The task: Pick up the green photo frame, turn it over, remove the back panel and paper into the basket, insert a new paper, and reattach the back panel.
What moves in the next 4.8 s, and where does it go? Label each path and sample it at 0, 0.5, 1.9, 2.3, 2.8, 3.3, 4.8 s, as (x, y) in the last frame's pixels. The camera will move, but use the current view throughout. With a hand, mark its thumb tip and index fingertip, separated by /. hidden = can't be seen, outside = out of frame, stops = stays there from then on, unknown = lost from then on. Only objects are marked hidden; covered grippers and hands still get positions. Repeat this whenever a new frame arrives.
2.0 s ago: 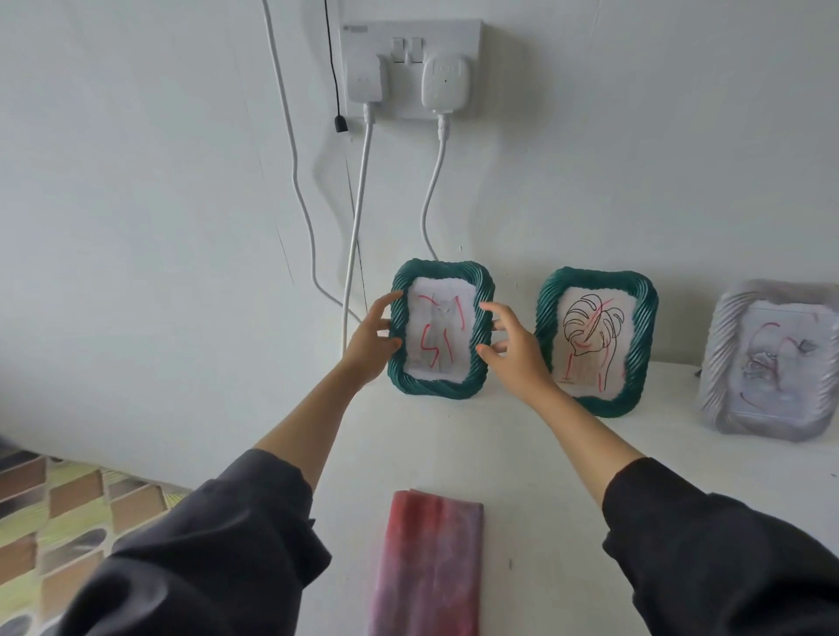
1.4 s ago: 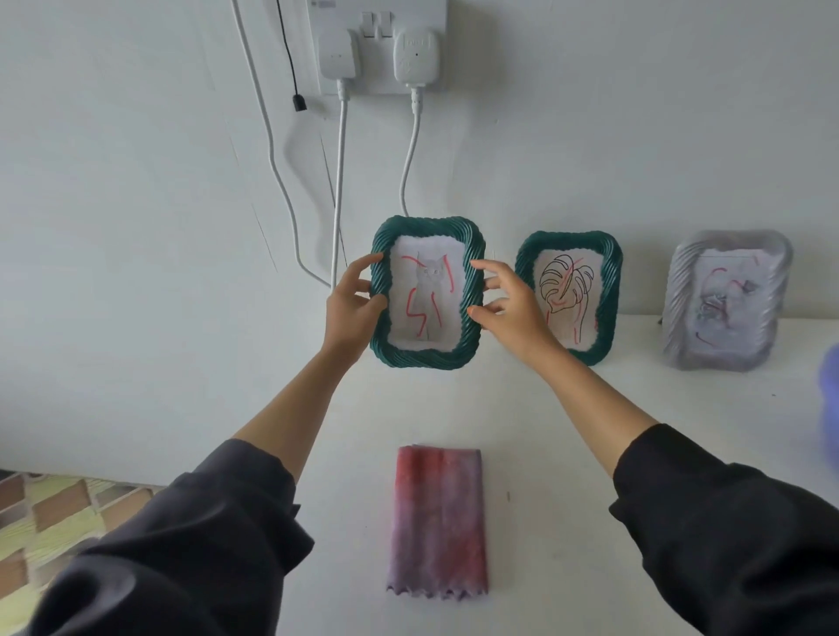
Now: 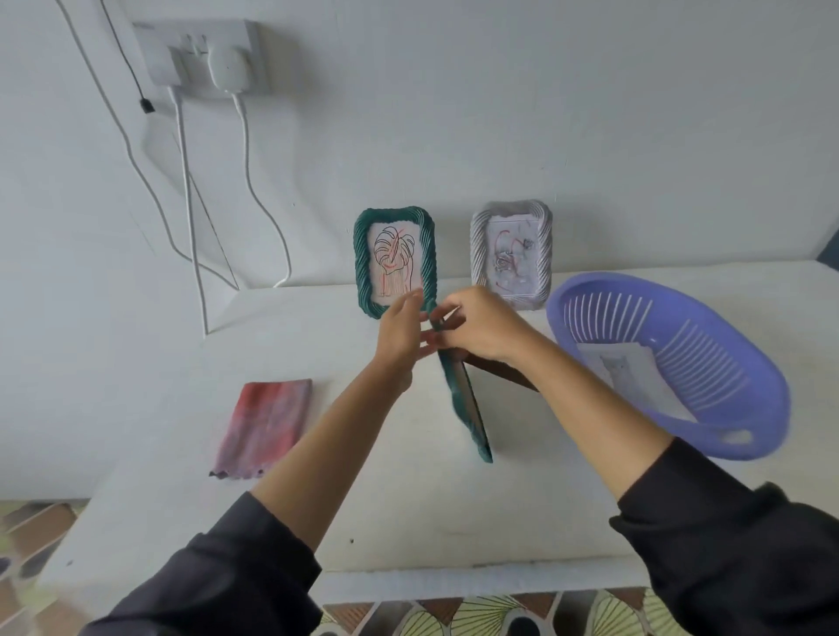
green photo frame: (461, 391) (443, 412) stops
brown cardboard back panel: (475, 393) (442, 412) (442, 420) (441, 416) (440, 410) stops
left hand: (419, 297)/(431, 293) (390, 392)/(411, 385) (405, 361)/(399, 363) (404, 360)/(402, 356) (405, 417)/(402, 417) (408, 479)/(410, 453) (407, 409)/(408, 405)
right hand: (425, 340)/(429, 326) (454, 420)/(453, 395) (467, 361)/(472, 365) (470, 362)/(465, 356) (482, 427)/(476, 422) (482, 480)/(483, 456) (489, 416)/(481, 398)

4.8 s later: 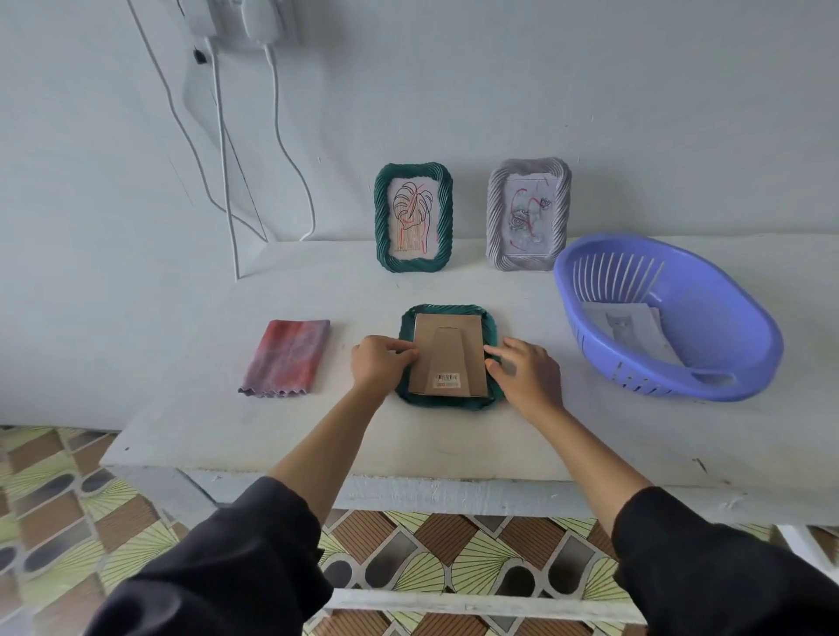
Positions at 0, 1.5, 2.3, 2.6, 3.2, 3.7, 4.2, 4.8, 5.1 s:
brown cardboard back panel: (448, 354) (408, 338) (370, 350) (357, 350) stops
white paper with faint picture: hidden (452, 355) (452, 355) (451, 353) (465, 310) (556, 343) (569, 363) stops
paper with gray cat picture: (629, 332) (629, 332) (629, 332) (629, 332) (629, 332) (629, 332) (629, 332) (634, 335) (649, 309)
left hand: (415, 351)/(416, 348) (377, 331)/(382, 315) (337, 345)/(346, 337) (428, 348)/(411, 348) (433, 320)/(432, 322) (520, 354)/(525, 349) (541, 302)/(526, 319) (585, 298)/(572, 280) (595, 267)/(580, 268)
right hand: (490, 361)/(484, 346) (486, 361)/(480, 347) (485, 361)/(480, 346) (487, 361)/(482, 346) (548, 307)/(555, 267) (617, 340)/(634, 345) (618, 321)/(647, 337) (693, 344)/(683, 337) (701, 287)/(696, 288)

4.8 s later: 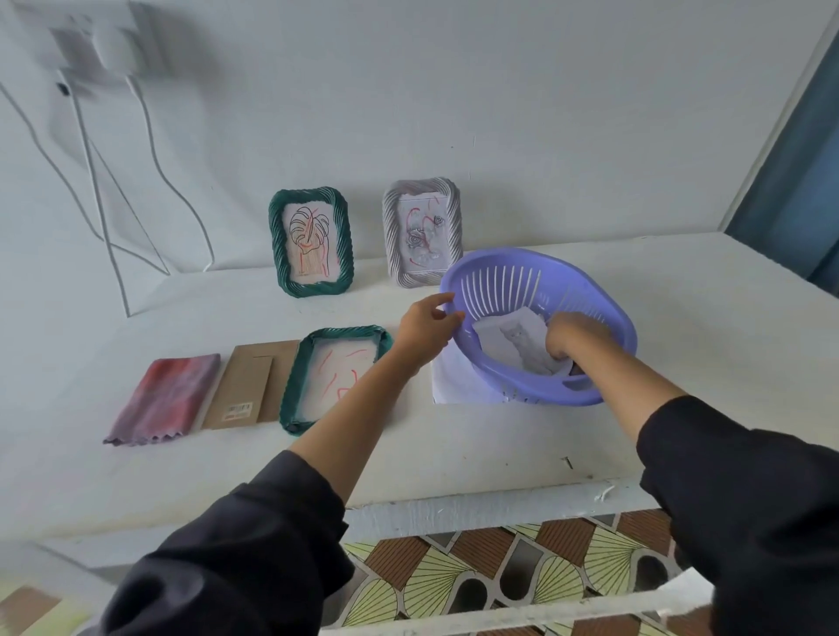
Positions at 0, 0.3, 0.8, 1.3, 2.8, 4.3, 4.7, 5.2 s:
brown cardboard back panel: (250, 384) (250, 384) (250, 384) (250, 384) (269, 385) (342, 373) (345, 374) (348, 378)
paper with gray cat picture: (519, 342) (521, 317) (355, 296) (338, 375) (338, 379) (336, 415) stops
left hand: (460, 312)/(453, 294) (459, 283)/(453, 284) (335, 310)/(343, 315) (302, 368)/(300, 368) (248, 375)/(235, 345) (344, 356)/(309, 353) (348, 358)/(314, 355) (350, 363)/(312, 367)
right hand: (564, 346)/(560, 340) (555, 294)/(556, 295) (353, 298)/(377, 280) (365, 373)/(373, 347) (363, 378)/(370, 357) (370, 366)/(361, 360) (377, 370)/(365, 369) (378, 368)/(384, 365)

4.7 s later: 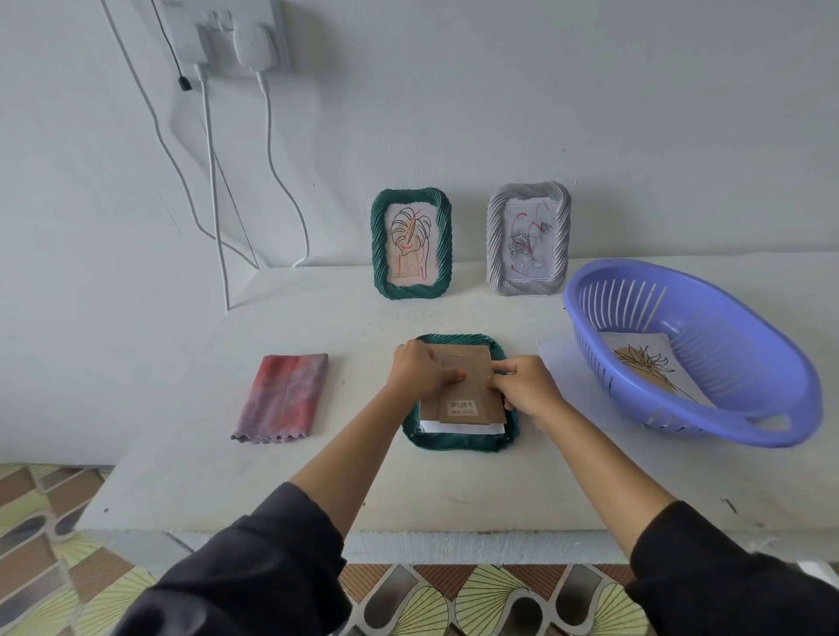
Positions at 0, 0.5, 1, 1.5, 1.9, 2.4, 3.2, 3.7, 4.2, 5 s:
left hand: (466, 368)/(437, 363) (465, 373)/(432, 375) (465, 376)/(437, 376) (445, 372)/(427, 374) (443, 378)/(431, 368) (442, 385)/(430, 374) (433, 391)/(419, 361) (424, 405)/(413, 377) (429, 418)/(420, 389) (427, 441)/(431, 420)
right hand: (497, 383)/(480, 380) (496, 380)/(496, 377) (499, 367)/(495, 368) (496, 383)/(501, 387) (487, 383)/(490, 386) (484, 396)/(507, 398) (493, 410)/(498, 411) (491, 414)/(505, 422) (488, 422)/(501, 425) (493, 441)/(486, 428)

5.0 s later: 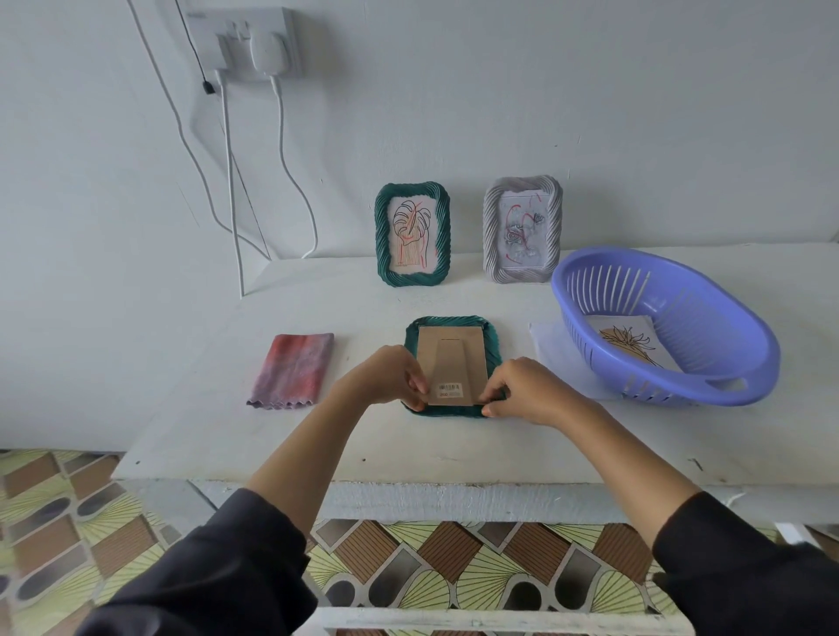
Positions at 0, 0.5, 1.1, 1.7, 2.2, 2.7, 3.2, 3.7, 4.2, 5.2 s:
green photo frame: (452, 367) (452, 367) (451, 367) (450, 366) (451, 366) (452, 366) (453, 371) (455, 372) (454, 370) (469, 332)
brown cardboard back panel: (452, 366) (452, 365) (451, 367) (450, 365) (451, 366) (450, 365) (454, 370) (455, 371) (453, 370) (467, 333)
left hand: (422, 408)/(427, 391) (422, 406)/(423, 398) (422, 402)/(420, 402) (420, 396)/(417, 398) (419, 394)/(416, 396) (423, 357)/(417, 368) (420, 324)/(419, 315) (423, 324)/(425, 319) (421, 323)/(422, 318) (433, 287)/(439, 288)
right hand: (482, 409)/(476, 397) (482, 404)/(482, 404) (484, 399)/(492, 408) (489, 392)/(487, 400) (489, 387)/(486, 392) (489, 377)/(479, 382) (481, 323)/(482, 331) (485, 329)/(487, 327) (487, 328)/(478, 335) (471, 278)/(469, 274)

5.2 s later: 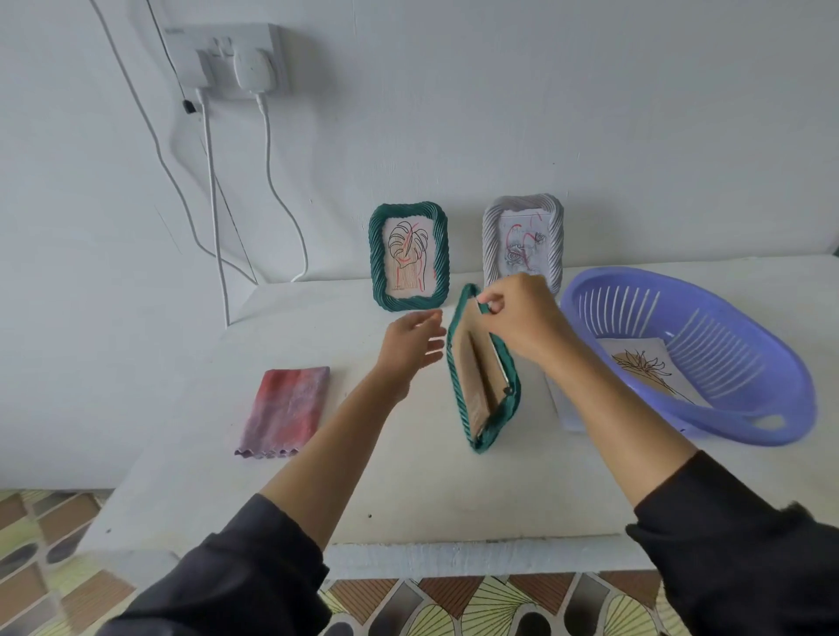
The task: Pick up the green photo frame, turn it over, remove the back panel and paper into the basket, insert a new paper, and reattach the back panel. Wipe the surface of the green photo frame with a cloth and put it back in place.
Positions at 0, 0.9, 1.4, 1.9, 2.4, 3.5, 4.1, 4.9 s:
green photo frame: (482, 368) (431, 410) stops
red and purple cloth: (283, 412) (283, 412) (282, 412) (311, 402) (460, 335) (451, 423) (468, 399) (436, 379)
left hand: (438, 317)/(444, 317) (393, 383)/(394, 382) (337, 379)/(272, 354) (324, 362)/(298, 372) (390, 315)/(381, 315) (388, 371)/(386, 352) stops
right hand: (481, 309)/(478, 303) (472, 388)/(476, 362) (472, 388)/(478, 361) (463, 374)/(477, 349) (456, 334)/(455, 316) (467, 424)/(417, 423) (496, 387)/(450, 386) (435, 384)/(395, 372)

